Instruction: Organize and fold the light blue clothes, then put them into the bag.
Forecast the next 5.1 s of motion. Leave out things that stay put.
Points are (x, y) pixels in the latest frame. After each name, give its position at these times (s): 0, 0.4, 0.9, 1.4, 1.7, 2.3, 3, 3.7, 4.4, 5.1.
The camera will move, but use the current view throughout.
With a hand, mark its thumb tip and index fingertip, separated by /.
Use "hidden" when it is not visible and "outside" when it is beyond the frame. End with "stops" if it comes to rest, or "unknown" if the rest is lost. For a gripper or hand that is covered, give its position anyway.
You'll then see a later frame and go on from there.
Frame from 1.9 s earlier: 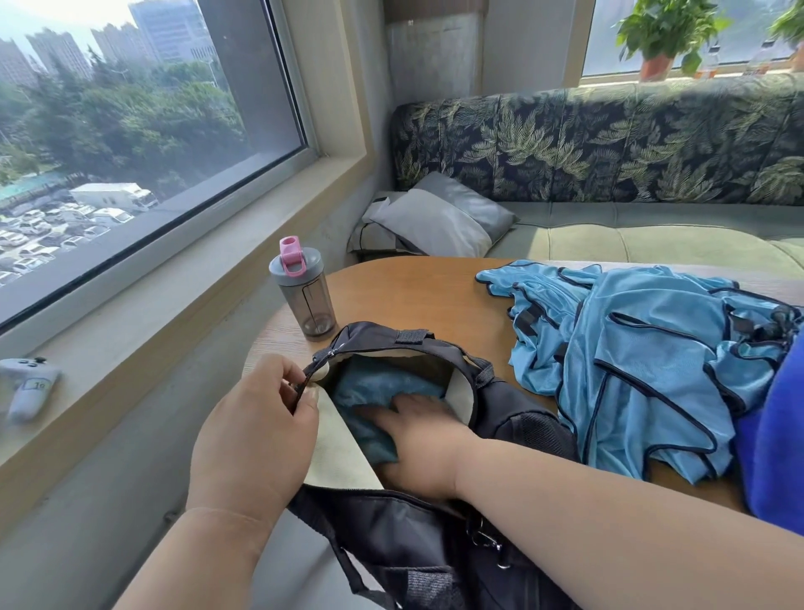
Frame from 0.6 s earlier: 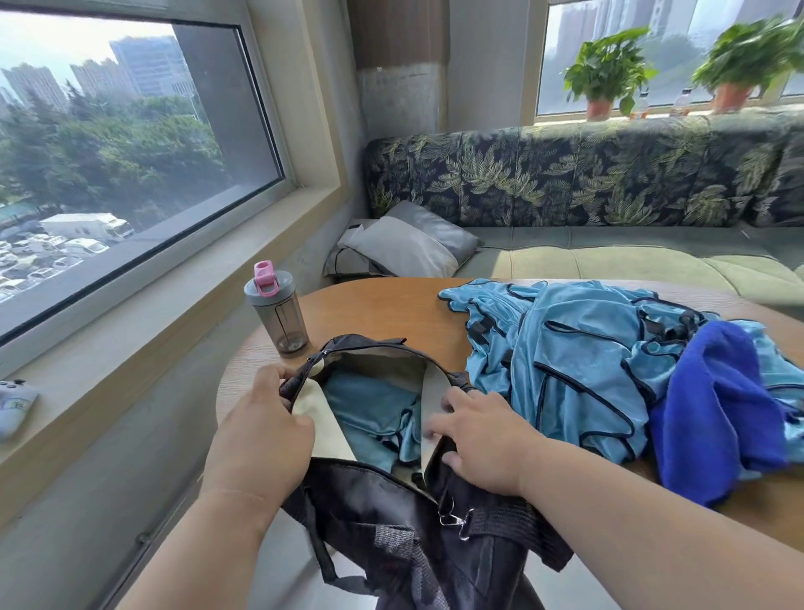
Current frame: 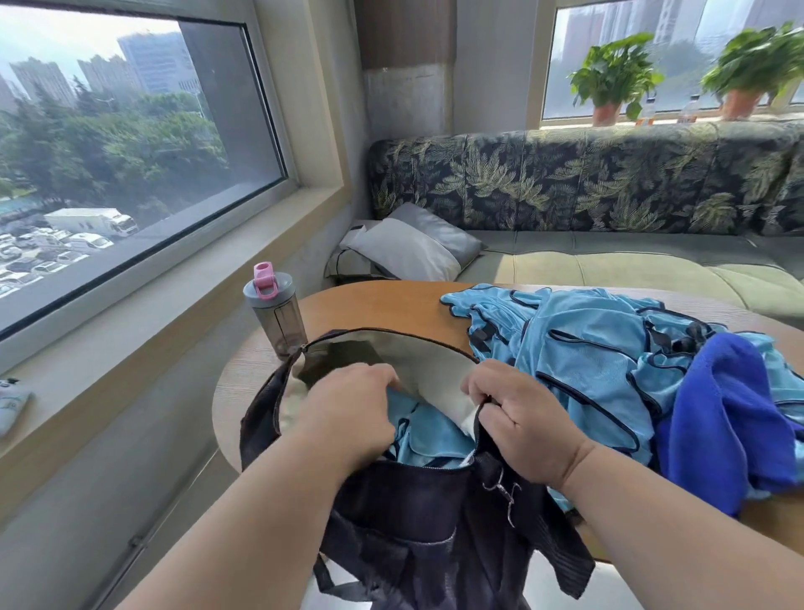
black duffel bag: (396, 475) (434, 463) (439, 458) (447, 461) (446, 460) (444, 461) (438, 466) (401, 424) (359, 430) (393, 447)
light blue sports vest: (421, 434) (412, 423) (409, 420) (410, 420) (410, 419) (408, 419) (413, 419) (395, 393) (357, 387) (357, 387)
left hand: (386, 422)/(396, 384) (421, 456)/(409, 444) (429, 440)/(418, 431) (433, 453)/(437, 412) (436, 437)/(428, 410) (450, 440)/(427, 421) (436, 455)/(428, 455) (358, 408)/(316, 351) (437, 429)/(389, 453) (438, 451)/(425, 460)
right hand: (491, 405)/(491, 408) (518, 399)/(520, 404) (510, 400)/(510, 410) (512, 405)/(512, 416) (512, 406)/(512, 417) (511, 410)/(511, 421) (525, 395)/(525, 405) (478, 330)/(479, 326) (428, 400)/(449, 402) (509, 400)/(527, 414)

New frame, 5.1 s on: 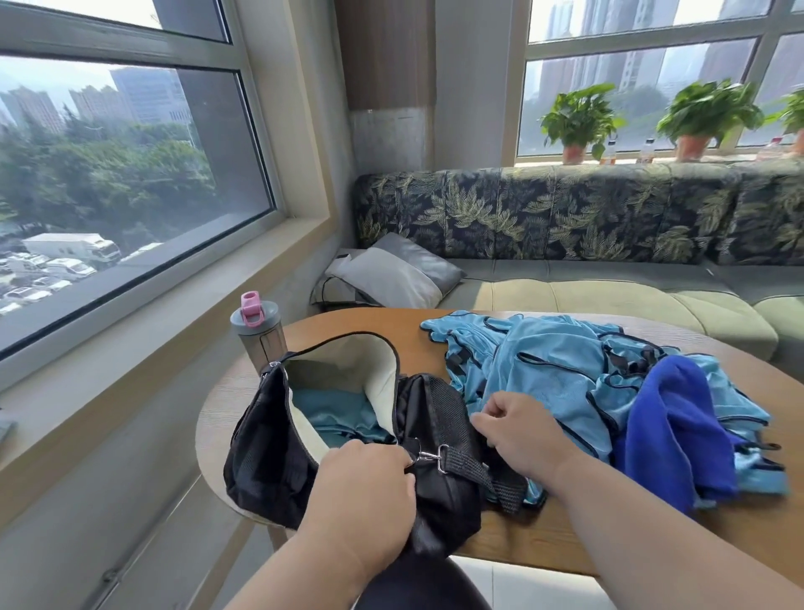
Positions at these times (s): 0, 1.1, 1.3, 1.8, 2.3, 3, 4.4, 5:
black duffel bag: (358, 450) (321, 443) stops
light blue sports vest: (550, 381) (576, 396) (592, 385) (592, 410) (583, 410) (558, 407) (580, 454) (625, 439)
left hand: (409, 465)/(399, 476) (502, 536)/(492, 524) (481, 502)/(469, 491) (528, 432)/(536, 463) (516, 450)/(501, 429) (484, 417)/(438, 352) (526, 430)/(491, 379) (488, 495)/(471, 478)
right hand: (477, 418)/(494, 431) (592, 422)/(597, 431) (618, 386)/(619, 386) (597, 481)/(603, 468) (610, 458)/(613, 478) (544, 455)/(543, 403) (542, 367)/(528, 368) (625, 308)/(591, 311)

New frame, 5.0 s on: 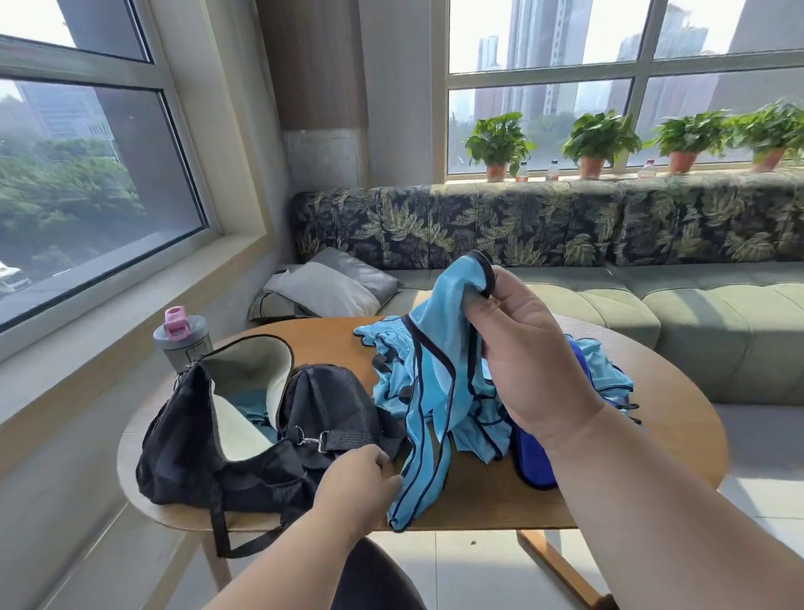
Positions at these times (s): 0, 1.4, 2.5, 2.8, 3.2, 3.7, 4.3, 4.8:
light blue sports vest: (442, 377) (477, 366) (458, 443) (452, 478) (437, 500) (436, 514) (450, 492) (459, 486)
left hand: (401, 469)/(388, 458) (376, 345)/(379, 307) (216, 161)/(214, 181) (279, 252)/(282, 250) (434, 305)/(406, 303) (429, 358)/(444, 342) (411, 351)/(436, 332) (395, 356)/(432, 343)
right hand: (463, 289)/(446, 294) (559, 265)/(541, 271) (752, 146)/(712, 157) (632, 248)/(629, 263) (460, 324)/(444, 342) (473, 361)/(444, 350) (479, 362)/(460, 349) (489, 393)/(459, 366)

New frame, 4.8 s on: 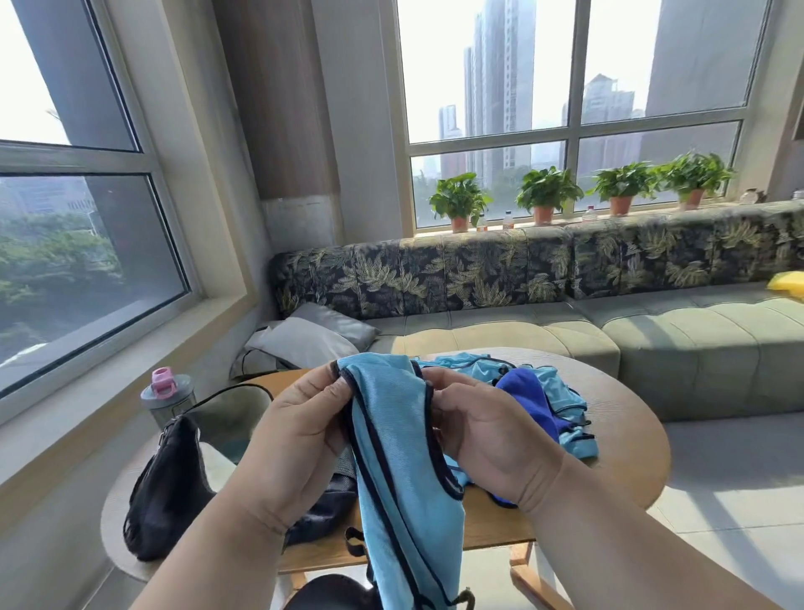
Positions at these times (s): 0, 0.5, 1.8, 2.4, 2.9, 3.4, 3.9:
light blue sports vest: (406, 478) (415, 479) (434, 491) (438, 491) (435, 493) (409, 486) (394, 480)
left hand: (351, 381)/(379, 368) (363, 369)/(364, 358) (382, 404)/(409, 394) (408, 409)/(413, 393) (370, 397)/(401, 391) (346, 361)/(372, 367) (288, 365)/(311, 363)
right hand: (425, 402)/(400, 384) (426, 367)/(418, 366) (437, 378)/(440, 398) (430, 375)/(441, 404) (433, 376)/(439, 397) (417, 455)/(420, 464) (431, 472)/(462, 476)

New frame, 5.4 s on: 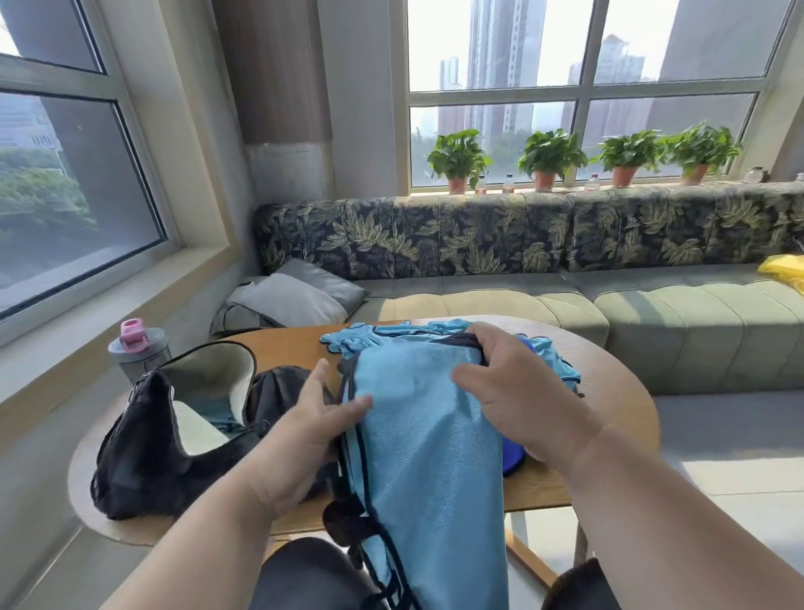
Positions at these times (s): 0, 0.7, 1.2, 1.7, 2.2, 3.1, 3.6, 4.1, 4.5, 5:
light blue sports vest: (427, 465) (414, 465) (436, 472) (442, 465) (436, 473) (423, 464) (432, 481) (415, 482) (413, 459) (403, 330)
left hand: (374, 394)/(339, 360) (329, 359)/(347, 346) (322, 382)/(364, 395) (403, 439)/(418, 443) (366, 413)/(389, 424) (334, 393)/(349, 381) (357, 410)/(362, 377) (353, 426)/(359, 411) (344, 399)/(330, 404) (332, 303)/(330, 298)
right hand: (459, 375)/(452, 365) (445, 399)/(421, 383) (439, 392)/(407, 393) (442, 384)/(422, 379) (450, 391)/(435, 381) (482, 347)/(482, 317) (480, 354)/(465, 350) (454, 412)/(448, 414) (457, 377)/(481, 391) (459, 287)/(481, 303)

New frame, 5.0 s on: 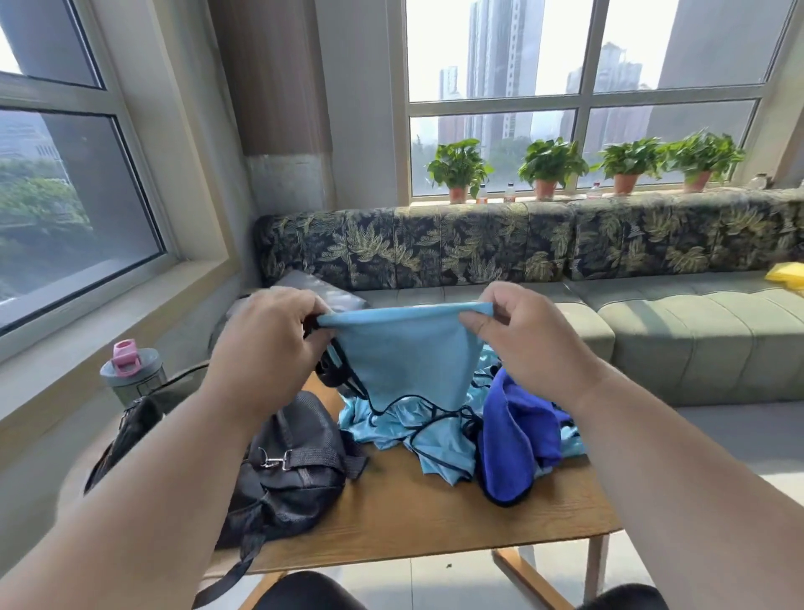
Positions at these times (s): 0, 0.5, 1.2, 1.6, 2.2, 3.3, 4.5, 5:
light blue sports vest: (404, 358) (418, 514) (433, 496) (443, 500) (431, 498) (404, 417) (407, 521) (420, 530)
left hand: (329, 330)/(328, 325) (355, 569)/(361, 559) (377, 442)/(369, 437) (420, 477)/(418, 449) (414, 502)/(401, 462) (381, 404)/(389, 395) (363, 505)/(355, 522) (372, 500)/(377, 518)
right hand: (464, 313)/(487, 330) (477, 507)/(502, 519) (477, 432)/(474, 452) (467, 459)/(479, 442) (462, 511)/(493, 531) (435, 390)/(455, 376) (432, 501)/(445, 468) (448, 518)/(444, 502)

